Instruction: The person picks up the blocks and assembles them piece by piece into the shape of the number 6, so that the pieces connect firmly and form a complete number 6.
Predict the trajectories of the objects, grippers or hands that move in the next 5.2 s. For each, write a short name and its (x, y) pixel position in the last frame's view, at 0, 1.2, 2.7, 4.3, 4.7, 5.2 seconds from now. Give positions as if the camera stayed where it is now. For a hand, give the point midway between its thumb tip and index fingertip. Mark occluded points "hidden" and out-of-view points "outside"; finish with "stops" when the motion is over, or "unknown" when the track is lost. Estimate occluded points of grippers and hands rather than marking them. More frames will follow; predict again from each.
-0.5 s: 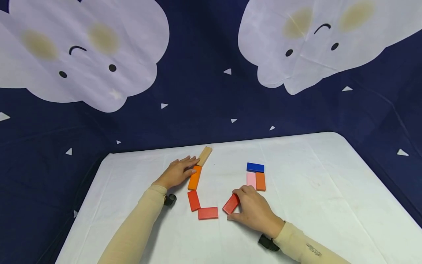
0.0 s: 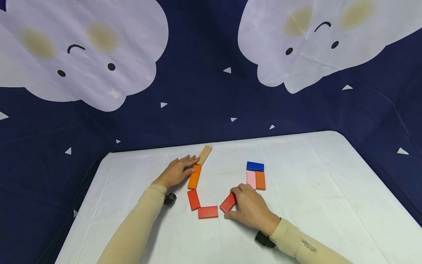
right hand: (229, 206) (232, 200) (250, 177) (246, 183) stops

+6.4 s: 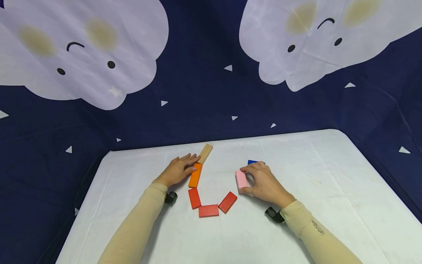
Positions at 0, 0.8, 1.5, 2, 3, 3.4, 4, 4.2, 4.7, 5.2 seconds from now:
right hand: (241, 181) (238, 183) (240, 186) (241, 189) (240, 188) (243, 183) (259, 179) stops

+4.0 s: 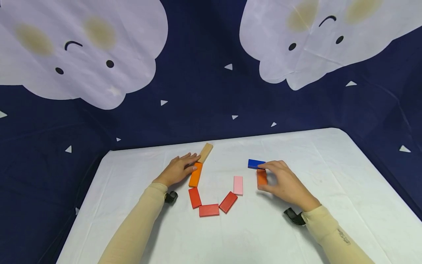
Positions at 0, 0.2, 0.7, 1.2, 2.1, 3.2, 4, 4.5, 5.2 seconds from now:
dark orange block: (262, 178) (262, 178) (262, 178) (262, 178) (263, 180) (254, 174) (242, 169) (236, 167) (232, 168)
right hand: (259, 178) (261, 177) (262, 178) (261, 179) (262, 181) (252, 174) (240, 171) (235, 169) (231, 169)

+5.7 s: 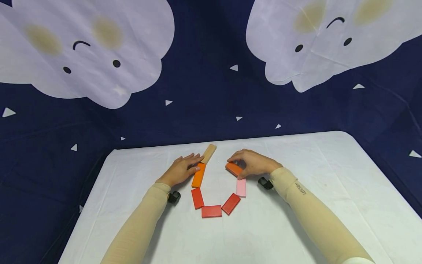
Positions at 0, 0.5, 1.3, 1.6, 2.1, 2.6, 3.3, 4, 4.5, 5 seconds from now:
right hand: (233, 171) (233, 172) (240, 166) (249, 162) (260, 165) (264, 166) (265, 165) (262, 168) (260, 165) (250, 164)

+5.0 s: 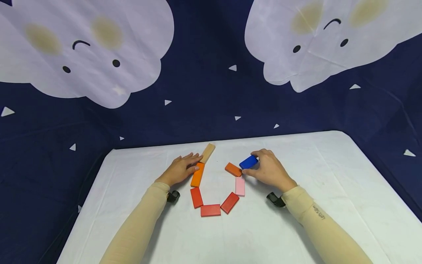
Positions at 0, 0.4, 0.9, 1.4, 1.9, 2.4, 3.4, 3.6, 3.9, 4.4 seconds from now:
blue block: (249, 163) (236, 166) (221, 171) (213, 178) (207, 180) stops
right hand: (248, 163) (235, 166) (221, 172) (213, 178) (207, 181) (207, 184) (225, 161) (230, 158) (235, 159) (235, 165)

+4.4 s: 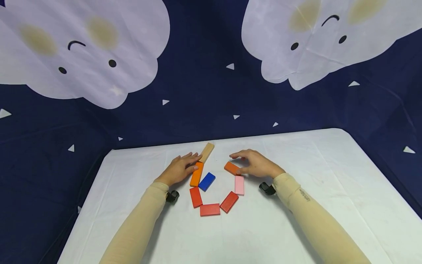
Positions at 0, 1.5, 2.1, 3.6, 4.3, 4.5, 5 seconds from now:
dark orange block: (232, 169) (231, 166) (229, 166) (222, 172) stops
right hand: (234, 165) (233, 167) (230, 167) (222, 173) (237, 168) (242, 170) (245, 181)

